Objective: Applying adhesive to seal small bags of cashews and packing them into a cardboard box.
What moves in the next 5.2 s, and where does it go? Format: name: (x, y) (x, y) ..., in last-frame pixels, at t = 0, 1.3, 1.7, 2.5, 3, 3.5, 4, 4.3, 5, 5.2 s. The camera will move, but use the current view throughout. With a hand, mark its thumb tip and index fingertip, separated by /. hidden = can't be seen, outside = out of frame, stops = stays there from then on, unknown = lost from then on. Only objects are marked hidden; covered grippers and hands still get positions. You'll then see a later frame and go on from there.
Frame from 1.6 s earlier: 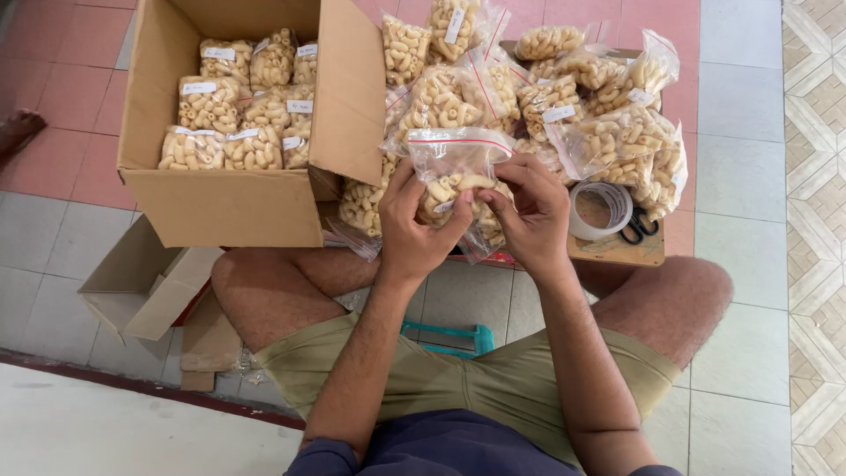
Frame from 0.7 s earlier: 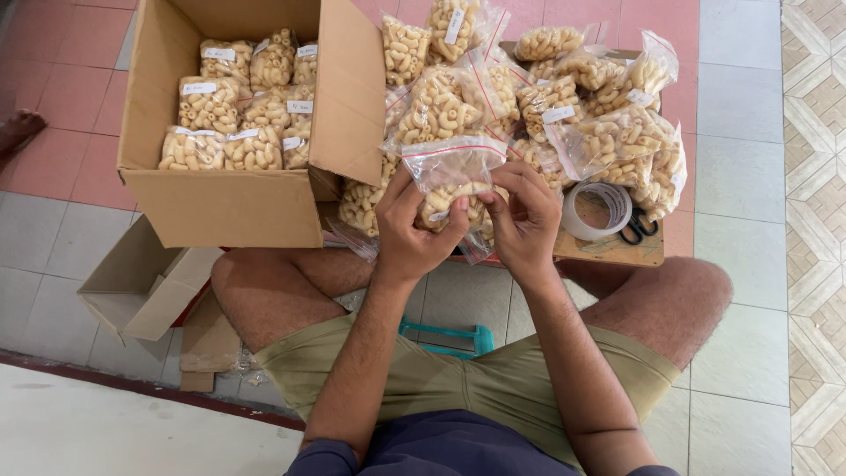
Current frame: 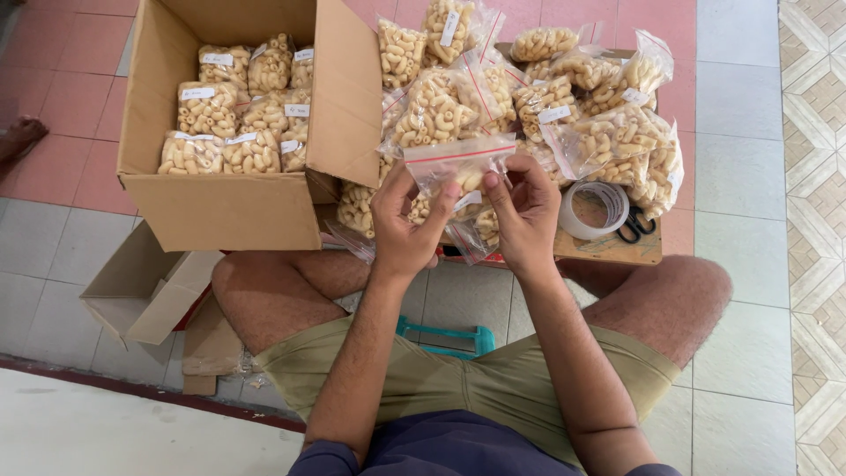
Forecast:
small labelled zip bag of cashews: (457, 185) (468, 191) (469, 199) (444, 213) (437, 217) (432, 227) (424, 230) (422, 237) (423, 248) (403, 239)
left hand: (456, 179)/(444, 159) (431, 186)/(447, 194) (433, 187)/(446, 210) (389, 181)/(413, 206) (391, 179)/(413, 211) (384, 180)/(398, 215) (371, 176)/(387, 198) (369, 187)/(386, 155) (338, 223)/(412, 223) (341, 238)/(390, 220)
right hand: (489, 176)/(496, 171) (502, 176)/(485, 181) (523, 179)/(538, 157) (452, 238)/(461, 202) (446, 248)/(459, 228) (430, 266)/(431, 205) (410, 253)/(425, 210) (412, 265)/(429, 221) (413, 273)/(432, 224) (400, 256)/(408, 205)

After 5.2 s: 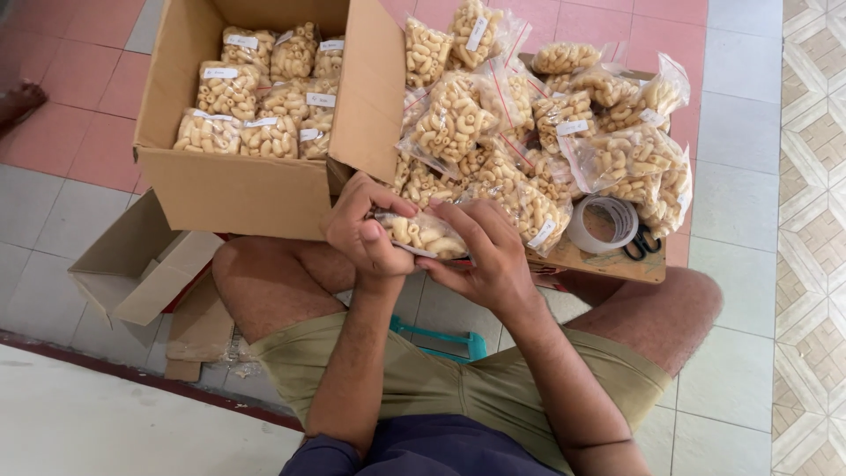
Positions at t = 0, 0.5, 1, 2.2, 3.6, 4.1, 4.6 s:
small labelled zip bag of cashews: (426, 235) (368, 237) (335, 224) (247, 86) (264, 93) (273, 90) (273, 90)
large open cardboard box: (260, 112) (260, 112) (260, 112) (241, 93) (250, 94) (246, 90) (258, 89)
left hand: (370, 228)/(412, 215) (323, 231)/(353, 225) (314, 227)/(323, 210) (279, 158)/(275, 151) (293, 165)/(283, 163) (277, 162)/(274, 158) (288, 169)/(270, 162)
right hand: (420, 252)/(433, 203) (382, 259)/(387, 224) (351, 243)/(350, 198) (251, 78)/(241, 49) (263, 110)/(262, 84) (252, 68)/(250, 45) (461, 118)/(451, 108)

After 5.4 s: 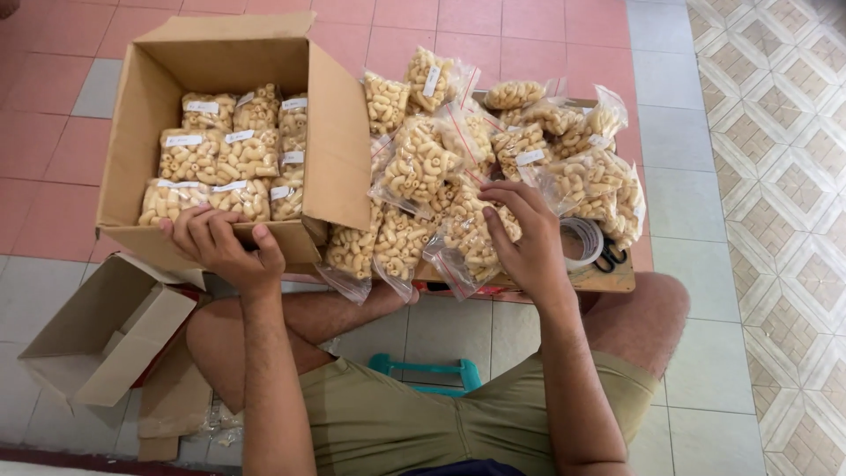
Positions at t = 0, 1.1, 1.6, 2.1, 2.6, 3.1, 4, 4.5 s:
small labelled zip bag of cashews: (416, 163) (434, 185) (462, 180) (462, 199) (454, 215) (476, 221) (431, 208) (441, 226)
left hand: (265, 231)/(244, 227) (259, 227)/(242, 225) (260, 224)/(240, 224) (370, 216)/(369, 203) (438, 210)/(439, 210) (453, 223)/(446, 225) (415, 218)/(412, 209) (417, 233)/(418, 225)
right hand: (486, 204)/(478, 196) (463, 218)/(460, 178) (492, 207)/(503, 172) (497, 214)/(507, 181) (479, 232)/(525, 174) (489, 221)/(486, 214) (441, 241)/(463, 198) (425, 248)/(414, 220)

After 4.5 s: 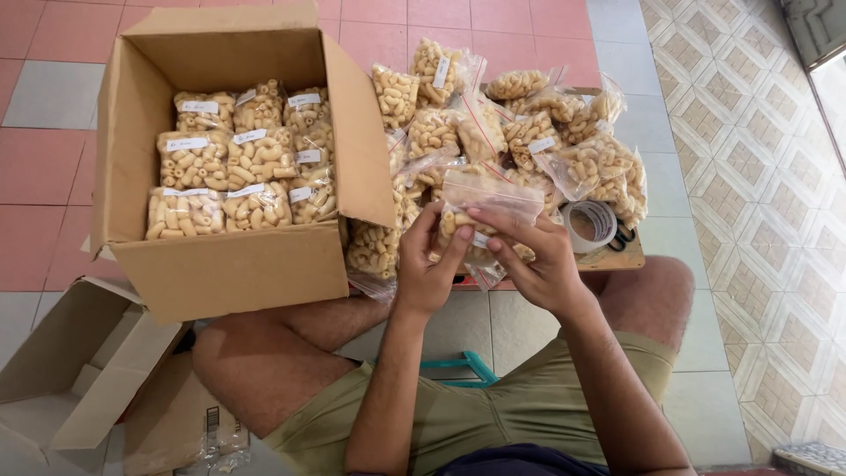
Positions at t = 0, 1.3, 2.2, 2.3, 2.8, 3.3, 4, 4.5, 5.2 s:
small labelled zip bag of cashews: (486, 219) (478, 230) (469, 246) (466, 248) (467, 260) (463, 265) stops
left hand: (473, 228)/(468, 220) (454, 233)/(456, 227) (453, 236)/(395, 218) (451, 236)/(402, 218) (448, 250)/(453, 221) (442, 255)/(447, 244) (444, 244)/(446, 241) stops
right hand: (483, 242)/(469, 214) (453, 278)/(462, 211) (459, 274)/(465, 219) (457, 276)/(463, 222) (461, 281)/(463, 238) (459, 286)/(454, 231) (461, 292)/(457, 232) stops

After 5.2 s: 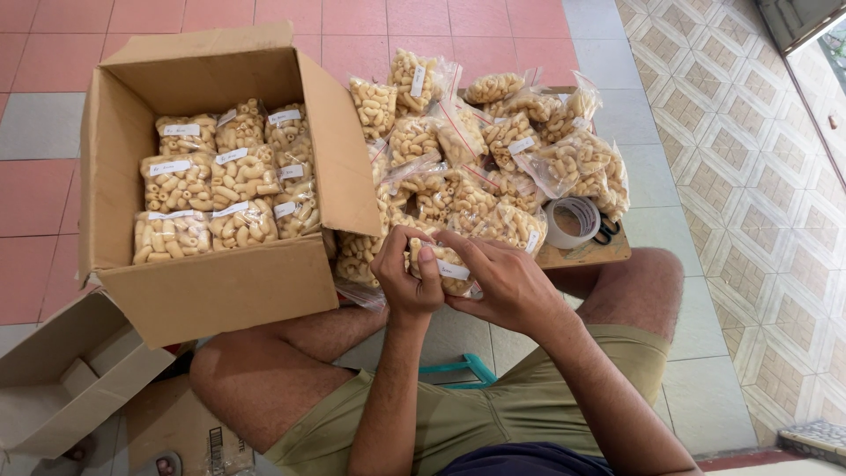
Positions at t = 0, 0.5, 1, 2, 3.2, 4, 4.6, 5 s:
small labelled zip bag of cashews: (444, 264) (481, 229) (497, 226) (473, 240) (370, 198) (272, 149) (283, 152) (285, 153)
left hand: (425, 249)/(429, 246) (476, 253)/(446, 211) (492, 247)/(467, 207) (458, 248)/(446, 221) (364, 249)/(320, 219) (303, 233)/(297, 234) (304, 235)/(298, 234) (295, 231)/(296, 236)
right hand: (450, 297)/(439, 236) (477, 254)/(490, 197) (499, 238)/(505, 192) (473, 263)/(455, 215) (383, 213)/(359, 175) (282, 148)/(247, 132) (290, 152)/(290, 150) (314, 149)/(266, 129)

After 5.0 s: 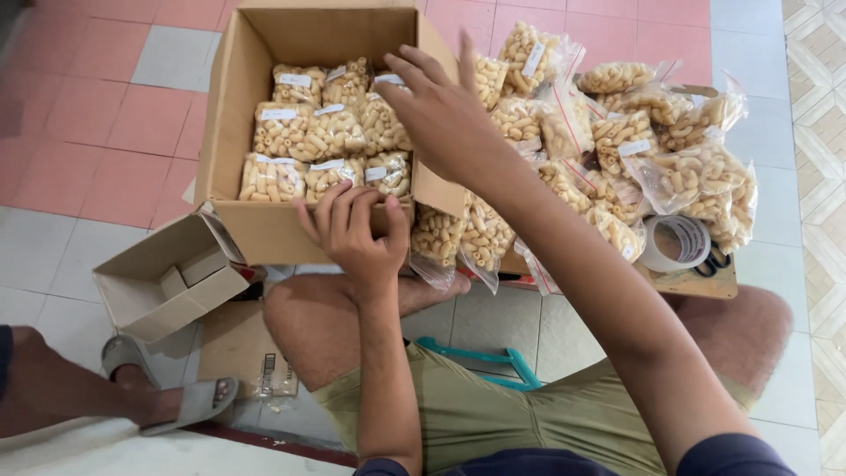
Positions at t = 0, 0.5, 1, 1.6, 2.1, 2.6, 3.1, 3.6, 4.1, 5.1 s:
small labelled zip bag of cashews: (613, 235) (613, 235) (613, 235) (614, 234) (676, 182) (632, 183) (640, 211) (635, 246) (624, 229) (629, 234)
left hand: (388, 196)/(385, 201) (395, 163)/(371, 154) (392, 157)/(368, 141) (387, 135)/(371, 128) (385, 133)/(373, 131) (384, 126)/(370, 125) (376, 122)/(373, 120) (616, 252)/(607, 233) (605, 225)/(601, 215) (623, 225)/(614, 231)
right hand: (418, 116)/(377, 89) (591, 210)/(574, 209) (665, 207)/(651, 201) (605, 266)/(617, 212) (696, 196)/(702, 167) (640, 226)/(710, 157) (665, 209)/(673, 197) (654, 240)/(675, 203) (660, 209)/(645, 220) (653, 215)/(632, 225)

